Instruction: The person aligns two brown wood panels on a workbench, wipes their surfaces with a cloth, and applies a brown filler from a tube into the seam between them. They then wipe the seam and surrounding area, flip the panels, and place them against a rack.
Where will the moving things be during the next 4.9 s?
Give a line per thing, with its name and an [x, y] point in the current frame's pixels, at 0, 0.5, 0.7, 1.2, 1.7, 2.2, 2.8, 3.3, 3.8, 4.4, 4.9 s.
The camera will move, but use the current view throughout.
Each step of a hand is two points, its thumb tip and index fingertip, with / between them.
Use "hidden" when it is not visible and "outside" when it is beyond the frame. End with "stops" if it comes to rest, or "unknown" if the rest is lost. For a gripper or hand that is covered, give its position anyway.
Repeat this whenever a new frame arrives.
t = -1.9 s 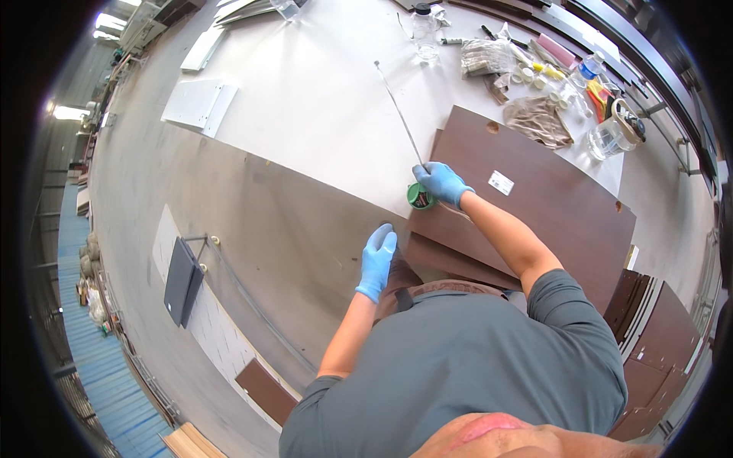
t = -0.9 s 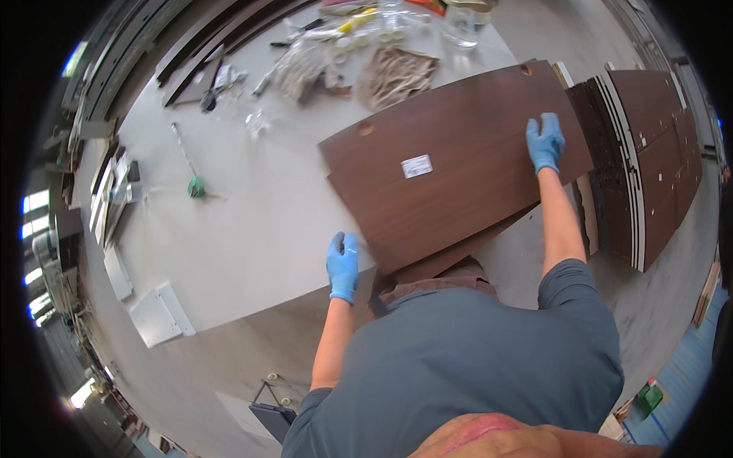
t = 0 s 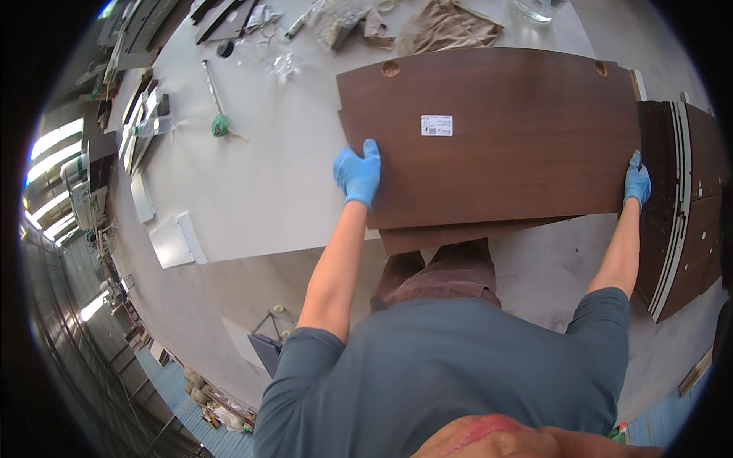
brown wood panel: [495, 137] [473, 147] [434, 162] [305, 192] [281, 192] [310, 182] [297, 186] [262, 198] [270, 192] stops
brown wood panel: [458, 235] [458, 235] [458, 235] [458, 235] [458, 235] [458, 235] [469, 161] [468, 152] [496, 148] [503, 151] [494, 154]
left hand: [372, 141]/[358, 158] [342, 160]/[336, 177] [314, 180]/[311, 197] [231, 206]/[233, 221] [210, 209]/[213, 225] [208, 209]/[210, 226] [206, 204]/[206, 220] [363, 182]/[343, 149] [438, 159]/[425, 122] [451, 154]/[439, 116] [449, 161]/[437, 119]
right hand: [635, 149]/[638, 163] [617, 158]/[628, 174] [591, 158]/[607, 171] [433, 176]/[466, 177] [349, 201]/[381, 192] [397, 202]/[423, 184] [401, 185]/[432, 165] [384, 190]/[415, 169] [500, 216]/[503, 209] [511, 196]/[514, 188] [507, 206]/[510, 198]

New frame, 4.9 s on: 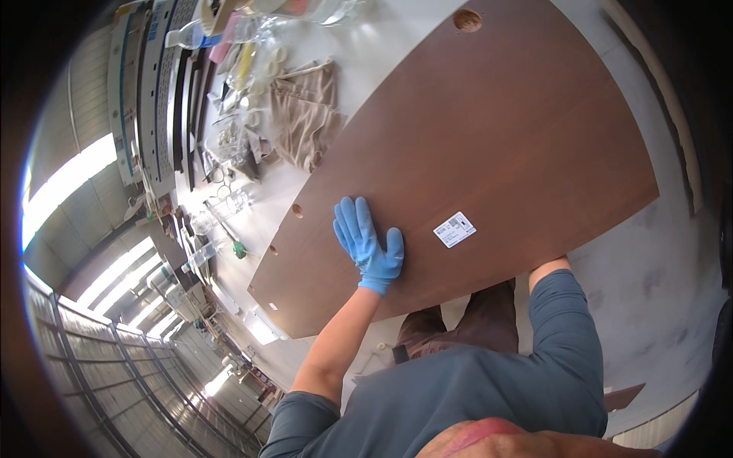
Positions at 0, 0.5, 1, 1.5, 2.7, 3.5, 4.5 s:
brown wood panel: [470, 172] [464, 163] [456, 157] [433, 179] [450, 190] stops
left hand: [396, 229]/[358, 199] [402, 225]/[362, 196] [408, 218]/[369, 189] [414, 215]/[378, 184] unknown
right hand: [522, 213]/[522, 202] [526, 207]/[526, 196] [520, 208]/[520, 196] [529, 197]/[538, 166] outside [481, 32]/[471, 12] [487, 9]/[473, 2]

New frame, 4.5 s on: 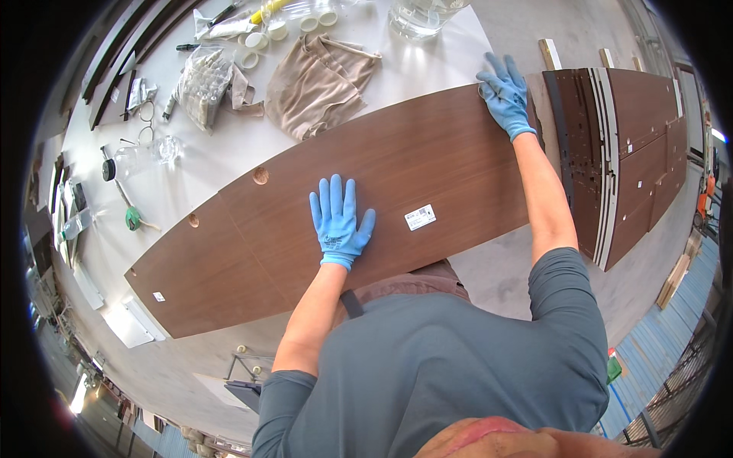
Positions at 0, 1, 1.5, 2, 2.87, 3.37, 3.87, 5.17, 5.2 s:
white plastic cup insert: hidden hidden hidden [307, 26] [267, 126] [266, 170] [261, 175] stops
right hand: [486, 81]/[481, 72] [482, 88]/[489, 57] [343, 50]/[334, 37] [320, 28]/[327, 24] [295, 122]/[299, 122] [292, 166]/[293, 165] [296, 151]/[302, 141] [283, 154]/[292, 147] [283, 153]/[292, 147]

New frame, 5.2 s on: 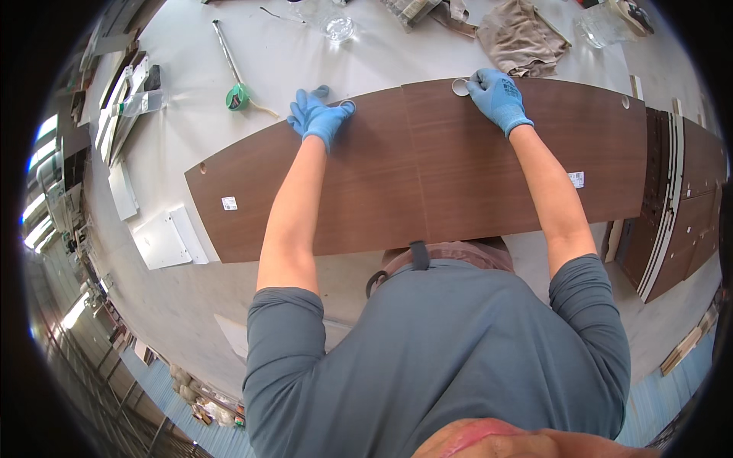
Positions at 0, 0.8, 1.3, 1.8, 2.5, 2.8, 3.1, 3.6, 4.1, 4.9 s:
white plastic cup insert: [347, 108] [357, 103] [357, 105] [355, 109] [363, 103] [365, 103] [368, 104] [372, 104] [348, 108] [348, 108]
white plastic cup insert: [476, 82] [490, 90] [481, 98] [455, 98] [415, 100] hidden hidden hidden hidden [211, 162]
left hand: [352, 106]/[323, 92] [360, 102]/[332, 89] [360, 106]/[332, 88] [360, 110]/[333, 93] [311, 133]/[290, 120] [284, 170]/[264, 158] [286, 170]/[267, 157] [290, 172]/[271, 158] [293, 168]/[272, 154] [298, 169]/[281, 156]
right hand: [469, 82]/[474, 81] [489, 90]/[497, 86] [471, 91]/[499, 88] [470, 90]/[488, 86] [407, 103]/[418, 96] [355, 109]/[381, 93] [363, 109]/[387, 92] [375, 107]/[398, 94] [258, 142]/[262, 134] [216, 157]/[203, 130]

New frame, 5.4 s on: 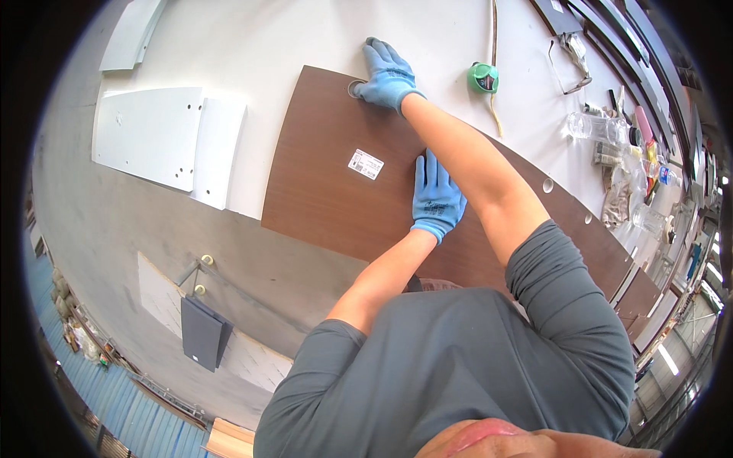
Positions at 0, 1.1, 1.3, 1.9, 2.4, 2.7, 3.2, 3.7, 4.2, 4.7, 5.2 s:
green tape measure: [482, 78] [504, 46] [503, 55] stops
brown wood panel: [389, 177] [389, 177] [389, 177] [389, 177] [389, 177] [389, 177] [389, 177] [389, 177] [389, 177] [407, 165] [420, 177]
brown wood panel: [596, 252] [596, 252] [596, 252] [596, 252] [596, 252] [596, 252] [596, 252] [596, 252] [596, 252] [583, 273] hidden
beige cloth: [617, 203] [617, 203] [617, 203] [620, 196] [580, 232] [568, 215] [594, 257] [576, 256] [577, 258] [576, 256] hidden
left hand: [463, 186]/[456, 161] [453, 181]/[449, 154] [447, 179]/[446, 152] unknown
right hand: [351, 85]/[367, 43] [472, 68]/[481, 44] [520, 145]/[528, 132] [607, 184]/[615, 178] [548, 237]/[567, 217] [531, 207]/[554, 187] [587, 236]/[598, 234] [556, 240]/[573, 235] stops

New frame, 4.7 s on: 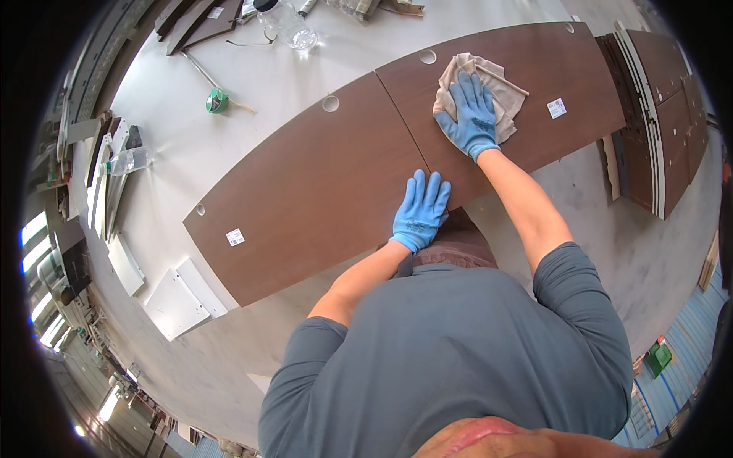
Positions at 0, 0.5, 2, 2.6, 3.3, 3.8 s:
brown wood panel: [504, 103] hidden [531, 100] stops
beige cloth: [480, 97] hidden [484, 99] [497, 130] [496, 133] [497, 123]
clear bottle with black cap: [287, 25] [287, 25] [456, 119] [523, 203] [501, 189] [491, 178]
left hand: [445, 216]/[447, 183] [446, 214]/[448, 184] [422, 140]/[413, 126] [453, 169]/[467, 191] [435, 152]/[455, 179] [434, 160]/[446, 181]

